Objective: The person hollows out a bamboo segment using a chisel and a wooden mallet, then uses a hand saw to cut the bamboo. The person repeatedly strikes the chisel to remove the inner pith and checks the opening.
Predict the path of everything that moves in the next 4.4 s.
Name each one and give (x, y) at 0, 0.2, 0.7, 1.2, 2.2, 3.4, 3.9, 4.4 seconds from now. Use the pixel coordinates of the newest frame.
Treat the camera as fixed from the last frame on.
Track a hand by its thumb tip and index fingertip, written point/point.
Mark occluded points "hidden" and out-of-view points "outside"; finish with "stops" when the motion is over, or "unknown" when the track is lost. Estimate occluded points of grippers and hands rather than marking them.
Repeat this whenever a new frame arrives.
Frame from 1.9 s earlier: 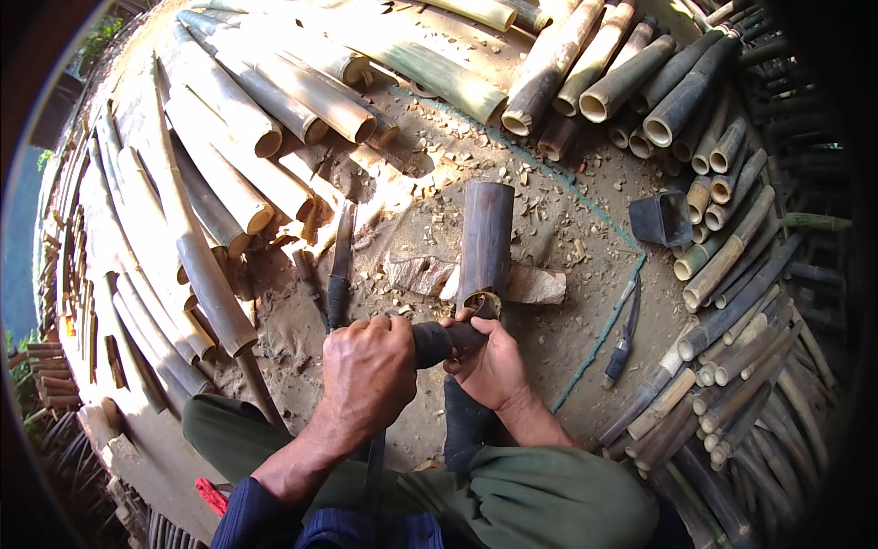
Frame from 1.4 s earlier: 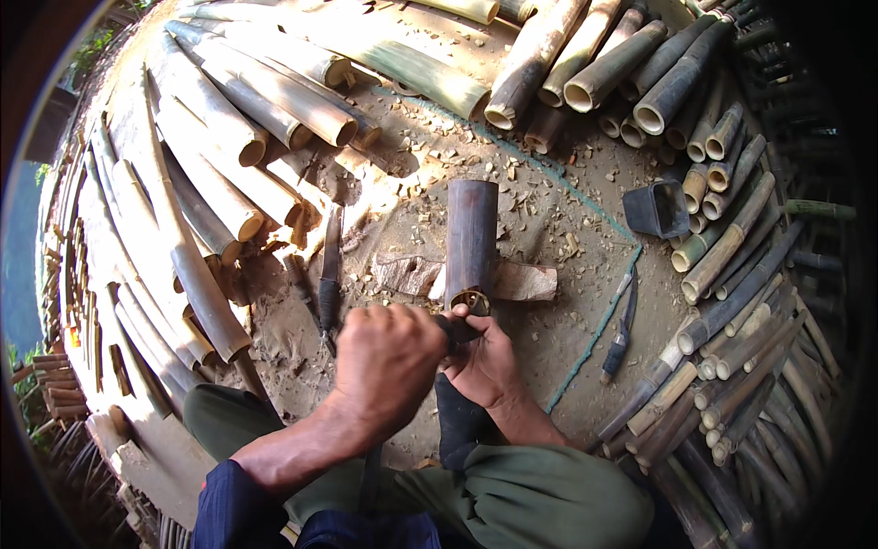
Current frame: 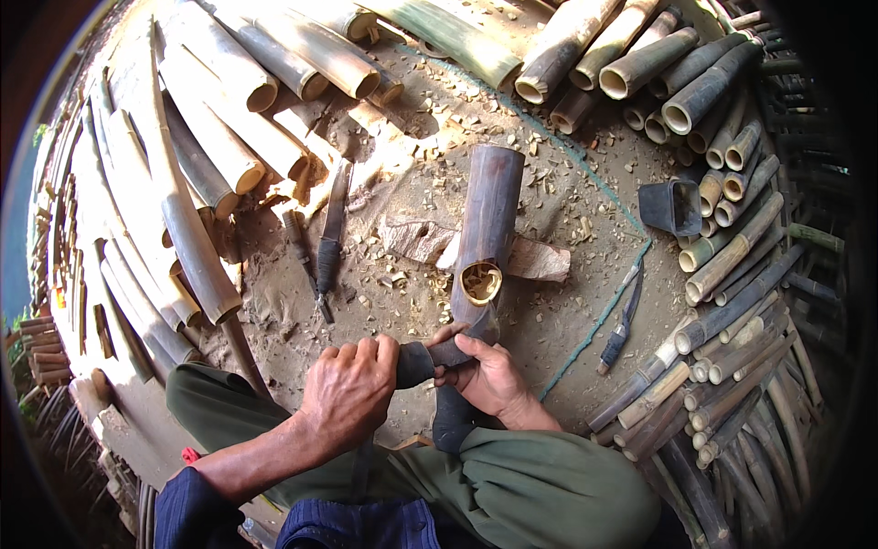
curved carving knife with wrapped handle: (425, 360) (428, 332) (483, 373) (451, 301) (551, 228) (556, 339) (535, 320) (552, 345)
left hand: (378, 365)/(374, 353) (373, 348)/(371, 333) (487, 414)/(460, 385) (405, 316)/(399, 308) (532, 268)/(513, 190) (549, 354)/(591, 272) (558, 342)/(571, 264) (526, 357)/(557, 309)
right hand: (464, 330)/(440, 330) (461, 317)/(433, 318) (487, 329)/(481, 345) (479, 282)/(456, 282) (513, 252)/(515, 236) (546, 351)/(539, 326) (546, 331)/(533, 299) (518, 343)/(506, 308)

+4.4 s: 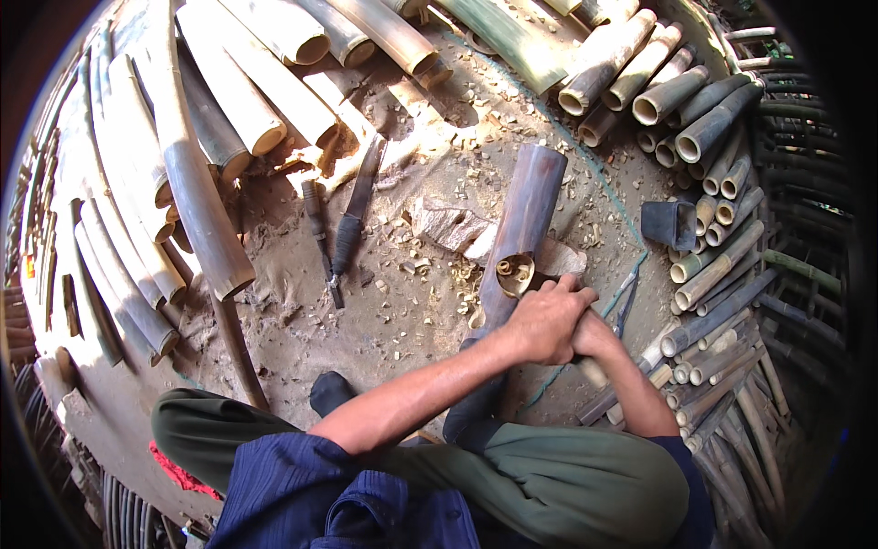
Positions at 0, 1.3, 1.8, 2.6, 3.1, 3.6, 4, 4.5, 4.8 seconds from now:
curved carving knife with wrapped handle: (571, 340) (502, 357) (467, 302) (564, 317) (588, 280) (579, 266) (601, 248) (586, 325) (517, 347)
left hand: (553, 349)/(582, 307) (492, 391)/(472, 369) (420, 334)/(410, 312) (564, 346)/(610, 317) (587, 288)/(604, 223) (591, 279)/(619, 215) (591, 280)/(584, 207) (570, 346)/(615, 269) (514, 365)/(569, 324)
right hand: (533, 338)/(523, 304) (504, 318)/(491, 341) (488, 278)/(465, 286) (534, 323)/(545, 302) (557, 266)/(559, 251) (570, 267)/(572, 242) (556, 265)/(557, 249) (555, 345)/(541, 308) (512, 324)/(519, 306)

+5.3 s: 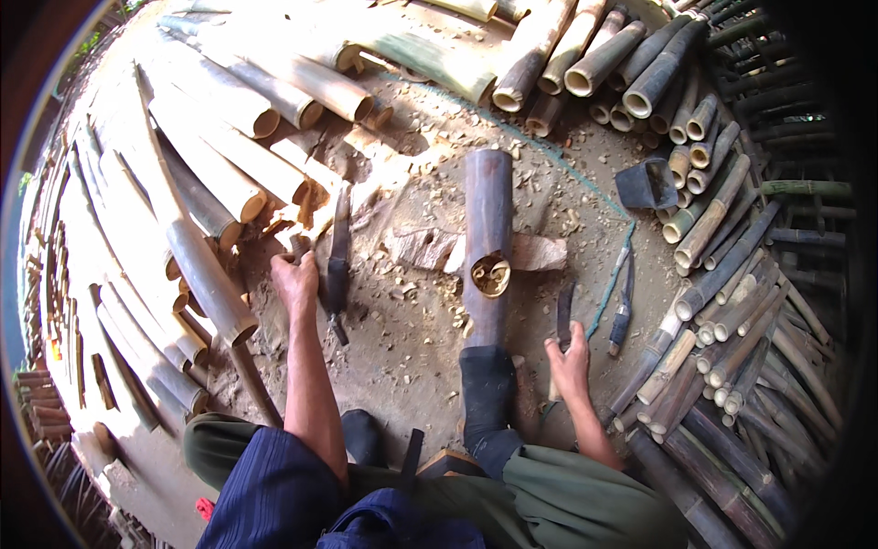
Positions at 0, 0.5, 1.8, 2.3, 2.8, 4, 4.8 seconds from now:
narrow metal chisel: (313, 285) (280, 250) (460, 277) (469, 285) (446, 319) hidden (543, 310)
wooden club mallet: (525, 398) (528, 397) (389, 275) (475, 271) (473, 276) (538, 319) (641, 354)
left hand: (307, 253)/(292, 258) (294, 242)/(277, 243) (485, 235)/(477, 211) (501, 249)/(500, 236) (485, 280)/(498, 278) (554, 269)/(553, 253) (567, 311)/(559, 299)
right hand: (550, 340)/(567, 324) (527, 424)/(545, 406) (518, 312)/(423, 213) (562, 309)/(507, 209) (555, 333)/(532, 205) (586, 360)/(588, 254) (613, 395)/(670, 323)

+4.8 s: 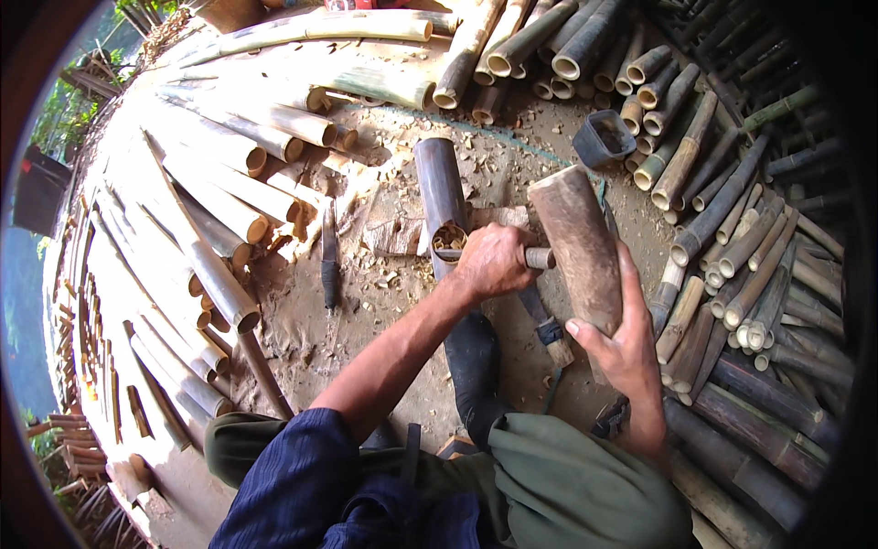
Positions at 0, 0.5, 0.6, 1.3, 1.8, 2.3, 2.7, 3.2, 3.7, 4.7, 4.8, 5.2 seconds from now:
narrow metal chisel: (494, 257) (498, 199) (499, 196) (480, 231) (378, 327) (395, 351) stops
wooden club mallet: (582, 261) (579, 260) (598, 247) (528, 193) (518, 316) hidden hidden hidden hidden (499, 352) stops
long bamboo pole: (189, 240) (189, 240) (189, 240) (189, 240) (189, 240) (181, 245) (195, 240) (252, 242) (216, 174) outside (738, 22) outside
left hand: (534, 264)/(526, 256) (540, 199)/(526, 202) (545, 206)/(526, 209) (525, 236)/(527, 228) (370, 295)/(367, 299) (238, 286)/(251, 285) (380, 299)/(382, 292) (307, 273)/(341, 254) (306, 243)/(333, 209) (685, 197)/outside (718, 224)/outside unknown
right hand: (583, 324)/(626, 237) (565, 323)/(611, 243) (583, 307)/(628, 235) (539, 268)/(573, 172) (509, 355)/(539, 318) (509, 317)/(517, 289) (366, 286)/(373, 264) (570, 360)/(565, 317) (527, 368)/(549, 325) (461, 254)/(451, 213) (463, 234)/(455, 207) (477, 268)/(462, 223)

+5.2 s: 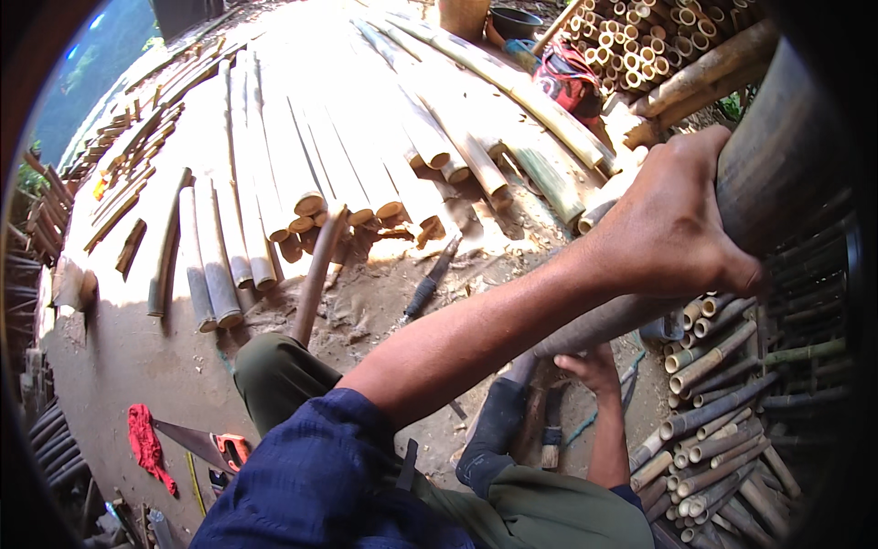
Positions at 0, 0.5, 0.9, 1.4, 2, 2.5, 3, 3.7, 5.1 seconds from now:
curved carving knife with wrapped handle: (551, 425) (551, 425) (551, 425) (551, 425) (562, 430) (570, 379) (585, 331) (577, 354) (517, 357)
long bamboo pole: (727, 220) (449, 179) (417, 238) (379, 197) (376, 147) (376, 161) stops
left hand: (748, 269)/(740, 186) (528, 285)/(511, 283) (457, 263)/(448, 267) (428, 265)/(418, 268) (399, 180)/(352, 159) (554, 412)/(601, 393) (597, 344)/(626, 309) (592, 389)/(616, 319) (482, 366)/(479, 350)
right hand: (556, 361)/(564, 325) (548, 472)/(578, 455) (536, 474)/(564, 451) (555, 367)/(571, 363) (557, 418)/(564, 411) (554, 403)/(564, 390) (593, 346)/(601, 333) (583, 382)/(581, 367) (528, 362)/(508, 361)

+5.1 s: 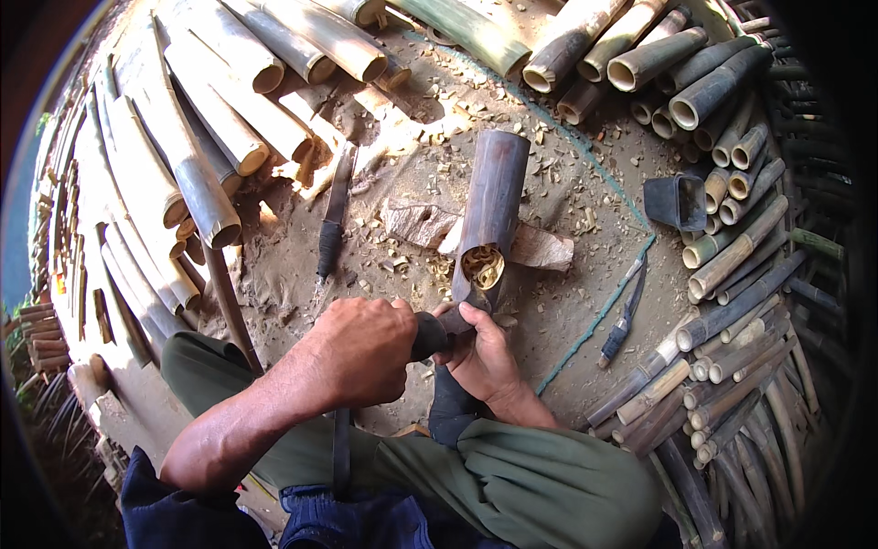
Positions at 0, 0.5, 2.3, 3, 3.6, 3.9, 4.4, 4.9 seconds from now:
curved carving knife with wrapped handle: (436, 331) (489, 354) (485, 292) (409, 310) (415, 298) (458, 282) (537, 343) (561, 238)
left hand: (385, 363)/(380, 337) (486, 400)/(454, 376) (431, 292)/(421, 294) (382, 342)/(372, 328) (389, 324)/(383, 305) (421, 276)/(414, 273) (537, 358)/(589, 336) (547, 268)/(571, 200)
right hand: (470, 307)/(440, 314) (495, 300)/(482, 328) (482, 269)/(465, 261) (451, 288)/(432, 293) (452, 273)/(431, 277) (481, 258)/(462, 256) (514, 308)/(518, 298) (536, 241)/(537, 225)

